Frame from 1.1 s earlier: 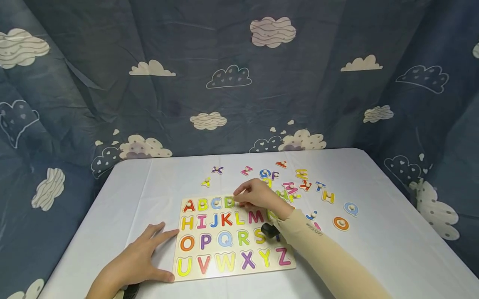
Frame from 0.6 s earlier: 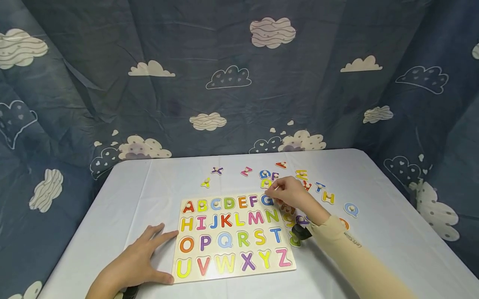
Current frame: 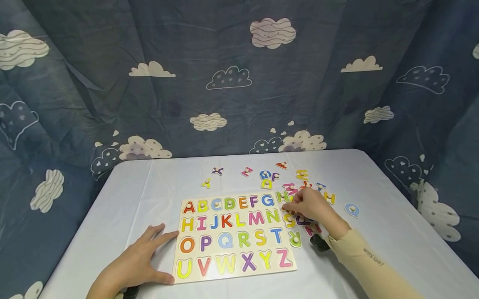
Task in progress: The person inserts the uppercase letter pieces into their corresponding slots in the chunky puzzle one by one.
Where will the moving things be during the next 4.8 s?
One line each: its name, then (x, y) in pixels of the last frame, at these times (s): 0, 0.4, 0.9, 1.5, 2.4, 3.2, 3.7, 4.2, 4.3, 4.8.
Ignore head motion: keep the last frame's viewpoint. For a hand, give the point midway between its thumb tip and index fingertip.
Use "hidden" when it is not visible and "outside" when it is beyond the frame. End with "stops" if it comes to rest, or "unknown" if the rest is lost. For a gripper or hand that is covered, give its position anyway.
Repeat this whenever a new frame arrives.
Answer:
orange letter E piece: hidden hidden (293, 209) (294, 204) (250, 199) (242, 202) stops
right hand: (295, 208) (296, 211) (301, 210) (300, 205) (257, 198) (250, 204) (254, 195) (282, 174) stops

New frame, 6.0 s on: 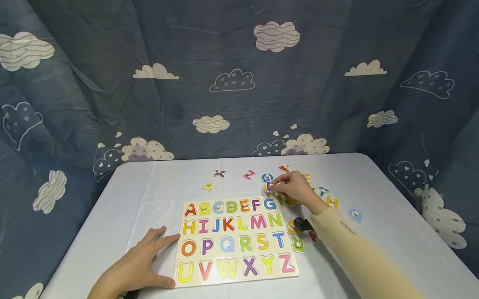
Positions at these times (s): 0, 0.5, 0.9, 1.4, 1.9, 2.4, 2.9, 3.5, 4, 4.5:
purple letter F piece: (269, 187) (257, 200) (255, 205) stops
right hand: (278, 186) (265, 199) (263, 204) (263, 205) (264, 204) (275, 180) (275, 180) (274, 176) stops

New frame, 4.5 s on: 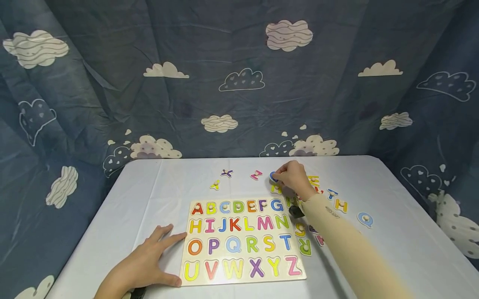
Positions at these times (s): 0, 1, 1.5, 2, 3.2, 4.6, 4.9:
blue letter G piece: (274, 177) (275, 204) stops
yellow letter H piece: (341, 206) (341, 206) (341, 206) (341, 206) (341, 206) (335, 200) (316, 193)
right hand: (281, 177) (282, 205) (282, 205) (285, 203) (336, 191) (342, 201) (323, 195)

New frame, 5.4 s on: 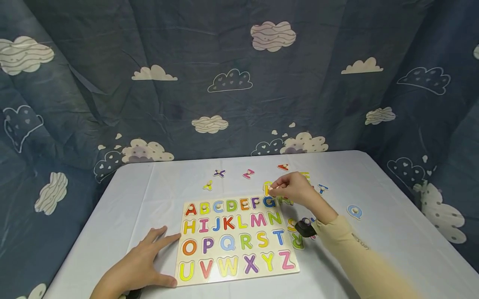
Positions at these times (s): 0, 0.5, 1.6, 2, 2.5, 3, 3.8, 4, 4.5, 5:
yellow letter H piece: (269, 189) (232, 204) (188, 226) stops
right hand: (278, 191) (241, 205) (201, 223) (198, 224) (197, 226) (197, 227) (197, 226) (198, 225) (204, 212) (225, 203)

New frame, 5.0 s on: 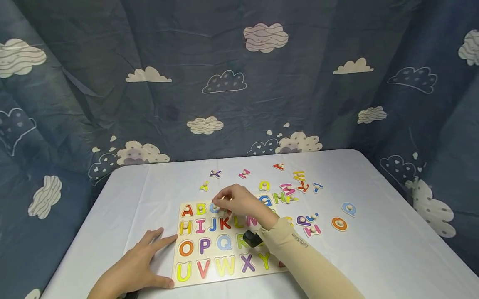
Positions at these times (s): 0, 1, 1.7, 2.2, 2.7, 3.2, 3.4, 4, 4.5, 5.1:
right hand: (222, 203) (283, 191) (295, 184) (308, 177) (334, 178) (337, 181) (336, 181) (337, 186) (330, 211) (317, 231)

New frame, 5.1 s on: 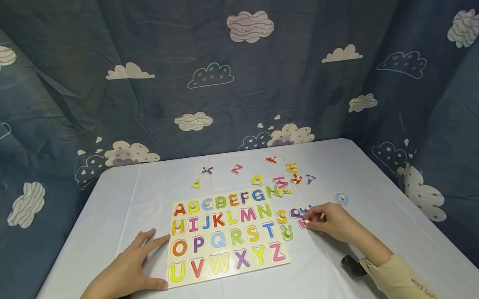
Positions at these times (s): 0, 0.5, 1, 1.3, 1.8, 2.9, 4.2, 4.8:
pink letter I piece: (305, 223) (305, 226) (307, 218) (292, 204) (234, 203) (192, 223) stops
right hand: (310, 224) (310, 229) (312, 220) (298, 205) (240, 205) (200, 222) (259, 201) (305, 202)

